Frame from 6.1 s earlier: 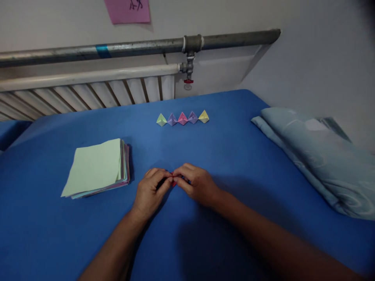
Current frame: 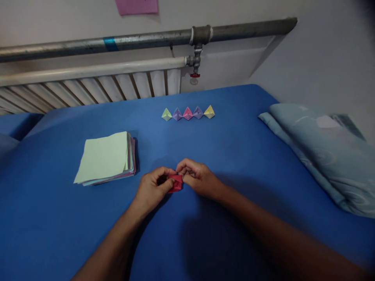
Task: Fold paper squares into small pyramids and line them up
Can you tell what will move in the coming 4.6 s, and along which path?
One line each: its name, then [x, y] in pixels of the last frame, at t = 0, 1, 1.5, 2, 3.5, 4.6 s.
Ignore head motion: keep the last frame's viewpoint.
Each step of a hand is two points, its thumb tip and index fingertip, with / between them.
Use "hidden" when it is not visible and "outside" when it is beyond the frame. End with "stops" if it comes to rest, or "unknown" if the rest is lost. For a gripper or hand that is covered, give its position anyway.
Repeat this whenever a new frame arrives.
red origami paper pyramid: [176, 183] [180, 180] [178, 182] [177, 181] [179, 175] [179, 176]
left hand: [176, 179]/[177, 176] [176, 175]/[178, 174] [172, 173]/[175, 176] [173, 172]/[175, 177] [168, 167]/[167, 163] [169, 176]/[172, 174]
right hand: [181, 176]/[177, 174] [181, 171]/[176, 175] [178, 173]/[174, 177] [178, 171]/[176, 176] [185, 169]/[184, 174] [189, 168]/[186, 172]

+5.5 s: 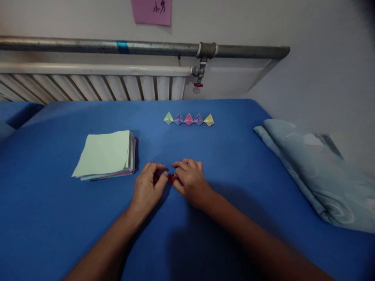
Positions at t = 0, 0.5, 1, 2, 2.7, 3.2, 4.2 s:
left hand: [165, 171]/[165, 170] [163, 171]/[164, 170] [172, 180]/[171, 182] [171, 176]/[172, 173] [173, 177]/[175, 175] [163, 173]/[171, 165] [165, 173]/[171, 167]
right hand: [173, 177]/[174, 179] [177, 177]/[178, 180] [190, 172]/[184, 171] [181, 173]/[177, 172] [181, 171]/[177, 169] [183, 187]/[179, 191] [179, 177]/[179, 181]

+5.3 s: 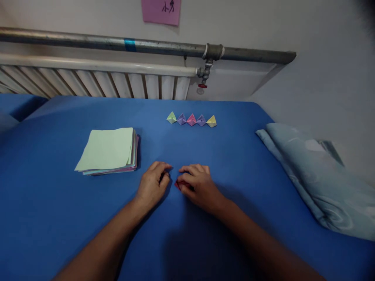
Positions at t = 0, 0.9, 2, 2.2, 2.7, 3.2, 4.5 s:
red origami paper pyramid: [178, 185] [185, 181] [184, 182] [197, 166] [232, 122] [226, 121] [223, 121]
left hand: [166, 171]/[173, 167] [186, 182]/[188, 177] [170, 175]/[173, 178] [171, 175]/[174, 178] [171, 176]/[174, 176] [170, 179]/[173, 175] [170, 179]/[171, 176]
right hand: [180, 181]/[178, 184] [214, 181]/[210, 180] [198, 184]/[192, 187] [212, 170]/[206, 172] [239, 127]/[234, 126] [232, 123]/[227, 124] [225, 124]/[223, 122]

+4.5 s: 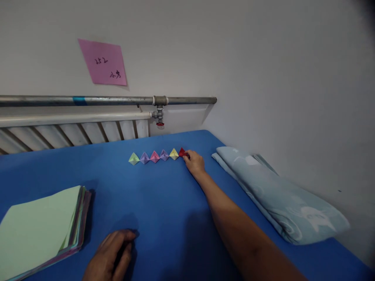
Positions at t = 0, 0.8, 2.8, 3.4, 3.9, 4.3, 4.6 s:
light green paper square: [36, 227] [36, 227] [36, 227] [36, 227] [36, 227] [30, 227] [26, 231]
left hand: [131, 245]/[134, 237] [130, 246]/[134, 236] [130, 244]/[135, 237] [128, 239]/[136, 237] [47, 263]/[47, 238] [24, 249]/[39, 241] [3, 280]/[22, 258]
right hand: [184, 155]/[183, 154] [181, 156]/[183, 151] [191, 155]/[188, 151] [191, 175]/[189, 170] [183, 196]/[180, 190] stops

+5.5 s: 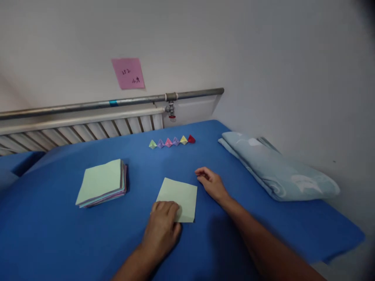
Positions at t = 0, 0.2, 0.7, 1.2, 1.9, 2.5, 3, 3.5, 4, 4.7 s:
light green paper square: [177, 200] [177, 204] [177, 211] [176, 214] [176, 212] [177, 213] [177, 211] [177, 211] [178, 212] [175, 235]
left hand: [173, 220]/[181, 212] [161, 219]/[168, 209] [168, 230]/[173, 232] [161, 233]/[163, 224] [161, 220]/[154, 202] [161, 220]/[161, 209] [176, 238]/[183, 221] [155, 247]/[162, 227] [153, 249]/[158, 229] [176, 258]/[180, 254]
right hand: [199, 178]/[195, 175] [201, 187]/[196, 185] [204, 235]/[193, 223] [201, 224]/[196, 219] [194, 210]/[190, 203] [194, 210]/[190, 209] [191, 240]/[186, 223] [190, 216]/[189, 211] [191, 209]/[190, 208] [196, 243]/[191, 238]

